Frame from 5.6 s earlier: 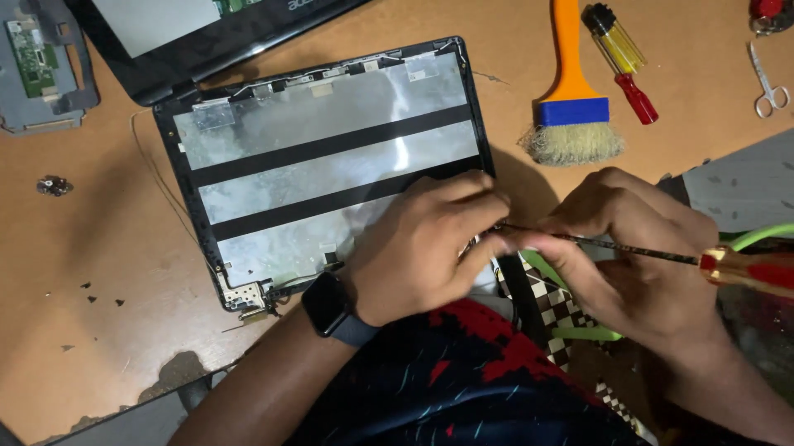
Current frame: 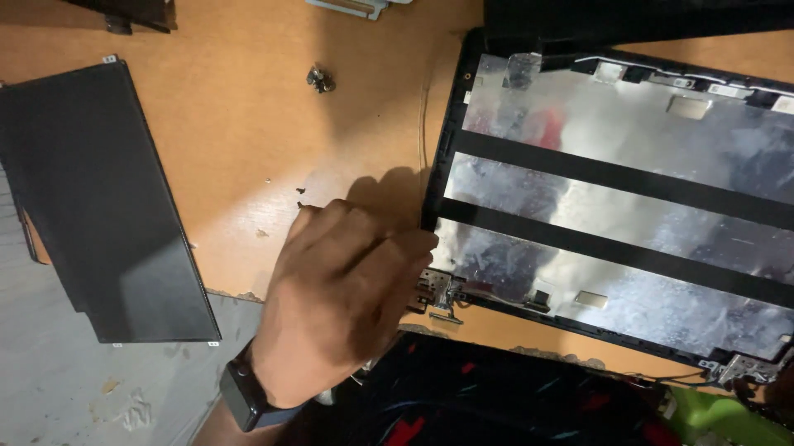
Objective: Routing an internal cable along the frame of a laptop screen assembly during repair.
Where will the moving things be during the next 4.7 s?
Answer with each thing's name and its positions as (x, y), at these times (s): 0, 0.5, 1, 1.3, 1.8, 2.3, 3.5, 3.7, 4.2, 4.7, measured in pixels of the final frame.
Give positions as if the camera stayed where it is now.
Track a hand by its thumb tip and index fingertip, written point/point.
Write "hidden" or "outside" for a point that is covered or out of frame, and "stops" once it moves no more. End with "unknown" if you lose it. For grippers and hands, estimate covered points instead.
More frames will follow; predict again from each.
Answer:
long screwdriver with red handle: hidden hidden hidden hidden outside outside outside outside outside (577, 256)
tiny screw: hidden hidden hidden hidden outside outside (425, 436) (428, 436) hidden hidden
left hand: (418, 248)/(425, 246) (452, 263)/(439, 268) (445, 325)/(437, 313) outside outside outside (412, 427)/(408, 420) (414, 429)/(414, 419) (418, 379)/(446, 387) (429, 300)/(438, 283)

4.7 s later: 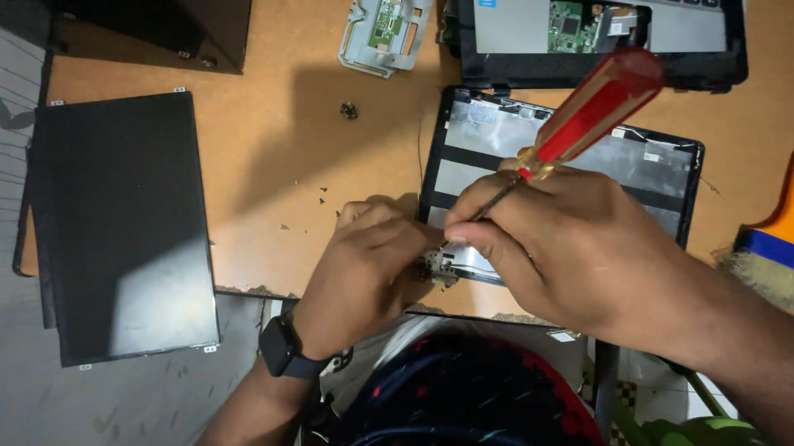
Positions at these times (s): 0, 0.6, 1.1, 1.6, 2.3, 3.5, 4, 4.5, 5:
long screwdriver with red handle: (536, 165) (525, 181) (524, 223) (512, 255) (474, 287) (634, 212) (700, 271) (754, 319) outside
left hand: (431, 271)/(442, 242) (418, 264)/(432, 250) (412, 260)/(429, 255) (409, 239)/(432, 242) (414, 253)/(431, 255) (434, 294)/(405, 298) (450, 294)/(450, 283) (448, 311)/(451, 294) (545, 316)/(545, 323)
right hand: (462, 234)/(456, 220) (458, 241)/(452, 231) (442, 250)/(447, 246) (435, 253)/(464, 275) (428, 287)/(427, 264) (532, 261)/(563, 251) unknown

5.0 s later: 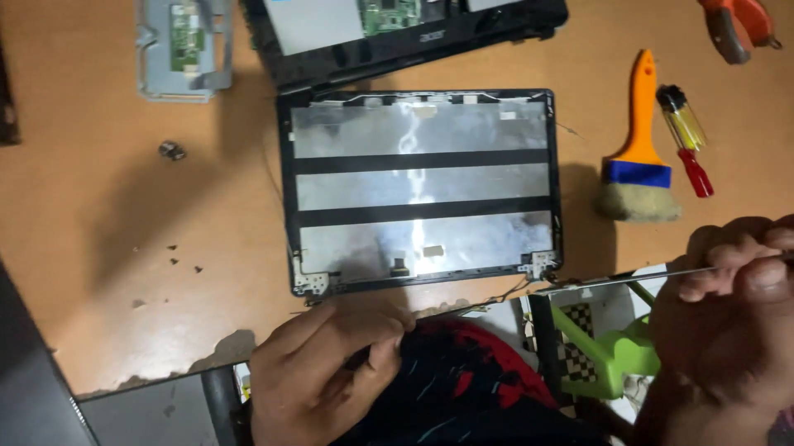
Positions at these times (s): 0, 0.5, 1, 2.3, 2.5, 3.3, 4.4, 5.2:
long screwdriver with red handle: (658, 275) (593, 310) (569, 306) (497, 359) (498, 355) (494, 326) (315, 176) (340, 209)
tiny screw: hidden (451, 309) hidden hidden hidden (343, 346) (283, 283) hidden
left hand: (395, 330)/(401, 334) (444, 319)/(446, 296) (421, 329)/(428, 320) (344, 354)/(346, 340) (338, 352)/(342, 344) (332, 351)/(331, 345) (255, 304)/(281, 277) (286, 311)/(300, 275)
right hand: (757, 269)/(766, 245) (689, 310)/(696, 299) (676, 305)/(675, 291) (601, 366)/(585, 356) (611, 351)/(568, 350) (572, 318)/(561, 303) (255, 261)/(275, 245) (284, 275)/(294, 256)

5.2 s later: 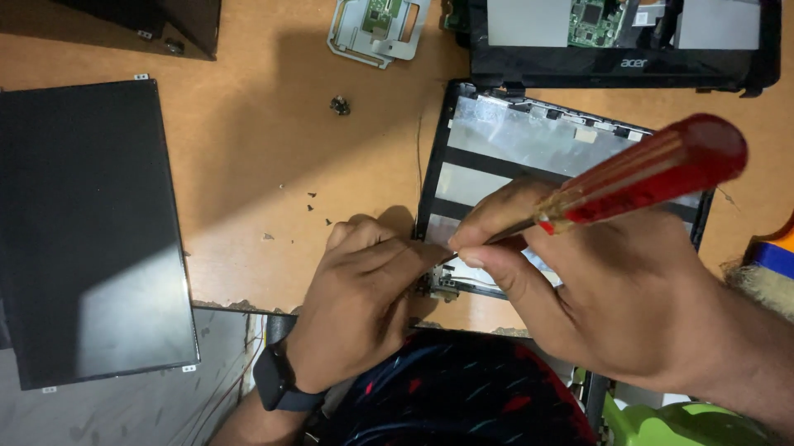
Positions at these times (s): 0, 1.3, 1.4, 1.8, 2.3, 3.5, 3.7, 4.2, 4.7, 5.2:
long screwdriver with red handle: (558, 213) (548, 274) (540, 285) (542, 294) (589, 260) (603, 311) (629, 260) (672, 255) (694, 273) (662, 358)
tiny screw: hidden hidden hidden hidden hidden hidden (445, 257) (450, 252) (474, 244) (518, 304)
left hand: (414, 288)/(446, 258) (405, 280)/(440, 264) (405, 282)/(436, 268) (390, 258)/(416, 244) (391, 253)/(417, 247) (410, 250)/(438, 242) (412, 249)/(435, 239) (444, 255)/(458, 233) (463, 247)/(472, 237) (509, 306)/(515, 288)
right hand: (479, 260)/(478, 242) (492, 285)/(467, 262) (504, 290)/(472, 254) (447, 316)/(516, 307) (449, 293)/(490, 265) (466, 270)/(542, 305) (481, 259)/(557, 282) (513, 247)/(571, 278) (604, 259)/(619, 260) (722, 351)/(696, 365)

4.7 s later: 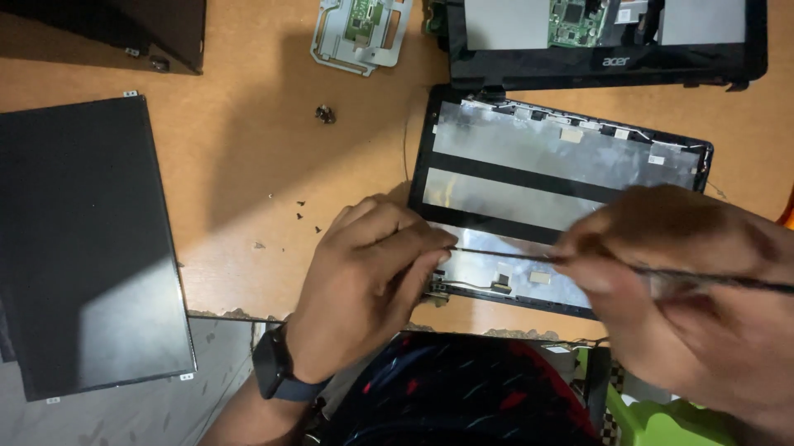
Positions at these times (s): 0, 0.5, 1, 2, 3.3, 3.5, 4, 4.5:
long screwdriver with red handle: (664, 273) (653, 355) (644, 358) (632, 367) (739, 353) (755, 369) (746, 397) (756, 425)
tiny screw: (452, 248) (490, 308) (508, 320) (523, 309) hidden hidden hidden hidden
left hand: (442, 250)/(451, 241) (482, 310)/(488, 292) (503, 313)/(512, 305) (515, 304)/(518, 294) (540, 313)/(547, 281) (543, 315)/(553, 286) (548, 331)/(556, 307) (572, 367)/(584, 349)
right hand: (576, 260)/(593, 261) (710, 347)/(687, 361) (736, 432)/(690, 352) (672, 360)/(613, 361) (697, 336)/(698, 322) (714, 343)/(695, 338) (705, 375)/(697, 361) (691, 398)/(682, 384)

